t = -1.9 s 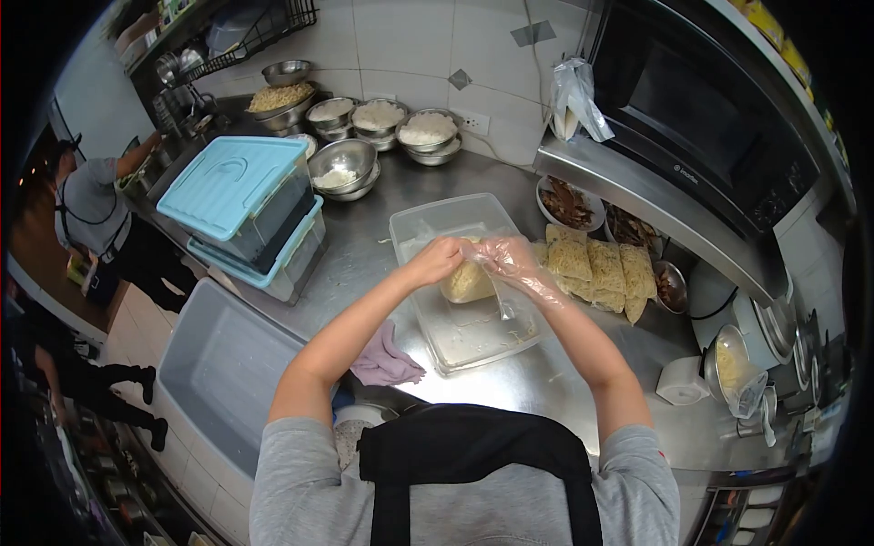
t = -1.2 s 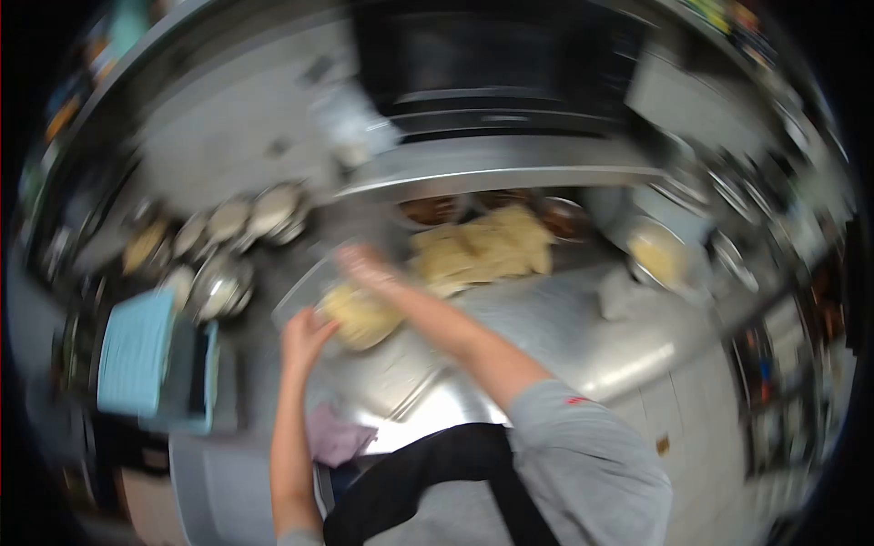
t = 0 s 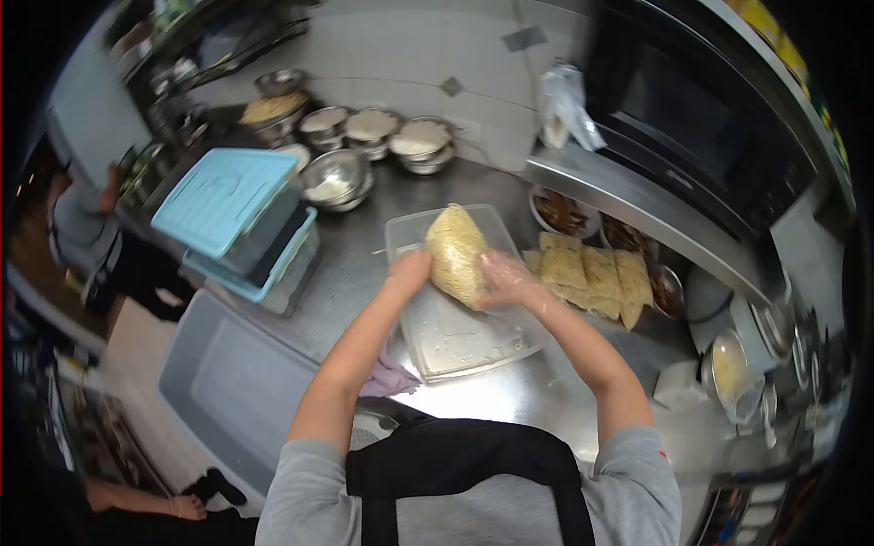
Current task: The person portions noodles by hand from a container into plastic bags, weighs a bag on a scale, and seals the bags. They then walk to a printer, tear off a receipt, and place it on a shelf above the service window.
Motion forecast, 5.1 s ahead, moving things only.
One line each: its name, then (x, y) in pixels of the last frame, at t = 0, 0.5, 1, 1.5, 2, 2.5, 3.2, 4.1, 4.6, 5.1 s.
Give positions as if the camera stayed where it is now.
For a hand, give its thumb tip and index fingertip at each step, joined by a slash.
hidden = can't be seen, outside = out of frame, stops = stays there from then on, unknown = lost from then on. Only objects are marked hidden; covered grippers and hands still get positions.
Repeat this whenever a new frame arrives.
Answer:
clear plastic noodle bag: (456, 255) (460, 273) (460, 287) (455, 251) (613, 341) outside outside (760, 530) outside hidden
clump of yellow noodles: (456, 258) (461, 270) (445, 285) (441, 253) (460, 262) (460, 262) hidden hidden hidden hidden
left hand: (424, 260)/(423, 263) (446, 237)/(447, 243) (456, 239)/(442, 256) (441, 222)/(431, 235) (548, 344)/(544, 316) outside outside (757, 525)/(758, 529) outside unknown
right hand: (475, 295)/(479, 256) (500, 242)/(495, 238) (494, 286)/(492, 278) (499, 208)/(499, 211) (631, 383)/(626, 375) outside outside (760, 536)/(759, 531) outside unknown

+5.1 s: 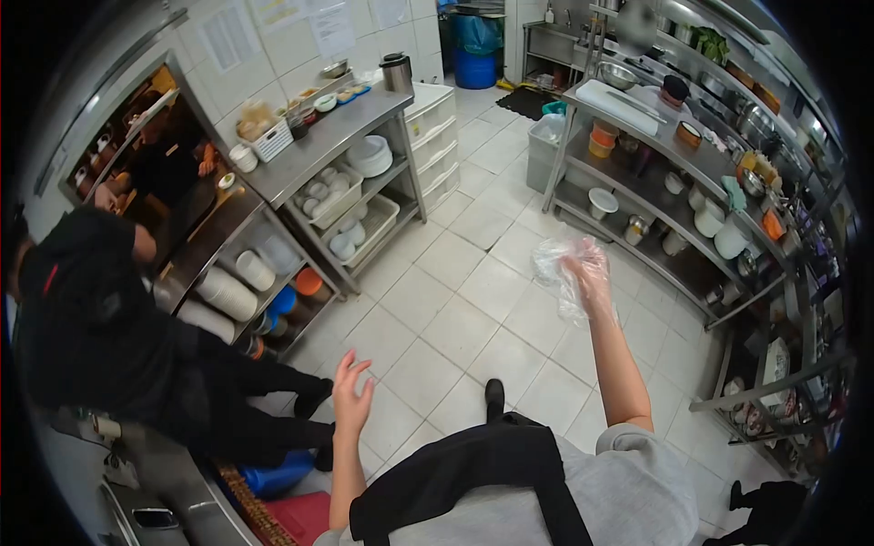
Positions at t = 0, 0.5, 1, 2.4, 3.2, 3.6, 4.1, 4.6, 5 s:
clear plastic noodle bag: (557, 262) (535, 150) (531, 2) hidden hidden hidden hidden hidden hidden
left hand: (369, 377)/(368, 361) (397, 258)/(394, 243) (413, 131)/(412, 123) (421, 176)/(406, 175) (245, 194)/(218, 193) (180, 249)/(163, 235) (139, 381)/(140, 391) (62, 376)/(58, 376) unknown
right hand: (564, 255)/(567, 239) (536, 145)/(535, 144) outside (364, 89)/(349, 96) (206, 204)/(196, 223) (141, 246)/(138, 248) (129, 254)/(129, 255) (92, 297)/(93, 299) (85, 311)/(85, 313)

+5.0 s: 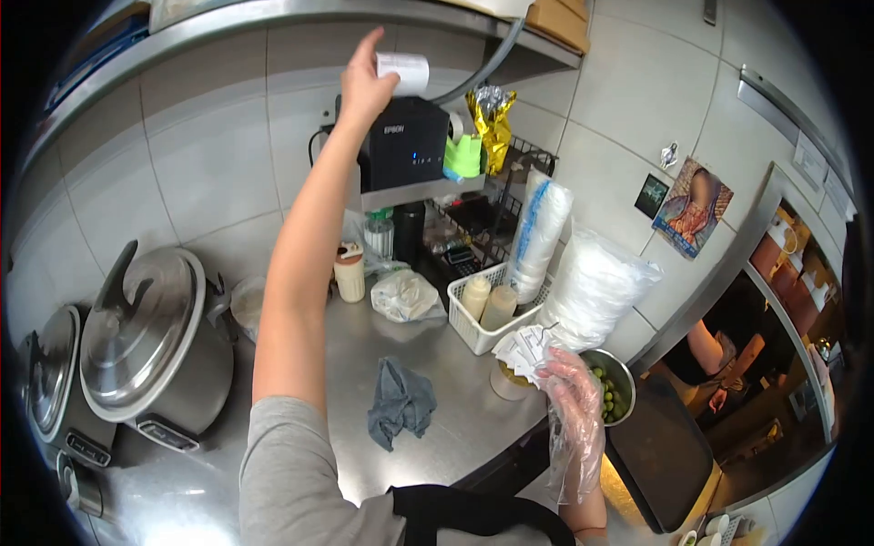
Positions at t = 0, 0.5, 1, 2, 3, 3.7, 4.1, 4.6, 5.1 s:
small printed order ticket: (406, 74) (329, 418) (310, 426) (323, 429) stops
white paper receipt: (389, 68) (333, 457) (328, 469) (343, 151) (342, 182) (350, 160) (342, 171) (333, 107) (360, 128)
left hand: (391, 72)/(381, 35) (320, 466)/(318, 437) (318, 480)/(315, 452) (342, 125)/(338, 119) (309, 216)/(311, 219) (348, 154)/(348, 142) (322, 187)/(317, 170) (326, 108)/(321, 100) (350, 146)/(348, 120)
right hand: (553, 383)/(548, 367) (458, 411)/(449, 397) (313, 392)/(306, 403) (314, 394)/(309, 408) (324, 379)/(311, 396) (390, 381)/(368, 395) (396, 383)/(371, 395) (430, 384)/(408, 392) (432, 385)/(410, 395)

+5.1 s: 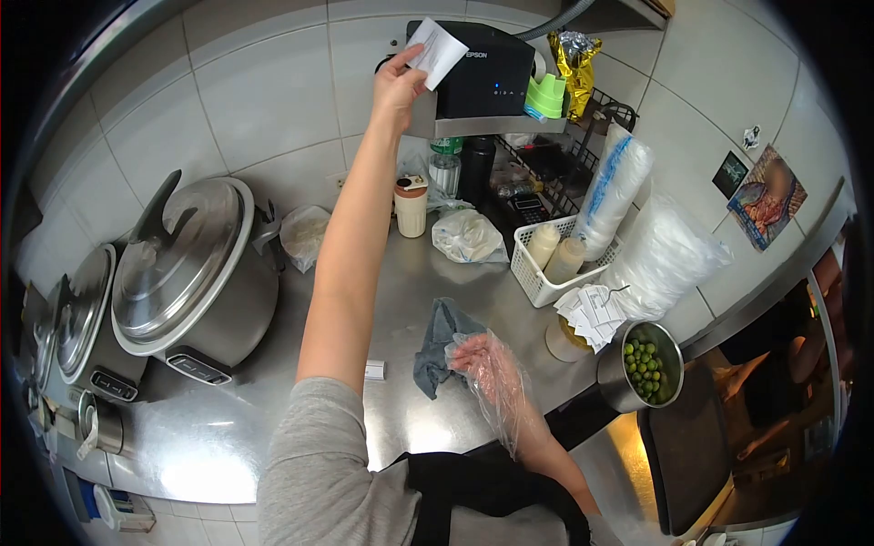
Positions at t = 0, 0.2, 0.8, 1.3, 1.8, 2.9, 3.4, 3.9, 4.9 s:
small printed order ticket: (374, 370) (374, 370) (374, 370) (374, 370) (641, 388) hidden hidden hidden hidden
white paper receipt: (437, 52) (441, 62) (431, 85) hidden hidden hidden hidden hidden hidden
left hand: (426, 68)/(424, 42) (434, 67)/(428, 53) (417, 72)/(397, 61) (334, 347)/(325, 338) (592, 355)/(608, 340) unknown
right hand: (494, 333)/(468, 341) (485, 334)/(460, 342) (483, 334)/(459, 344) (575, 389)/(549, 390) (661, 493)/(642, 489) unknown

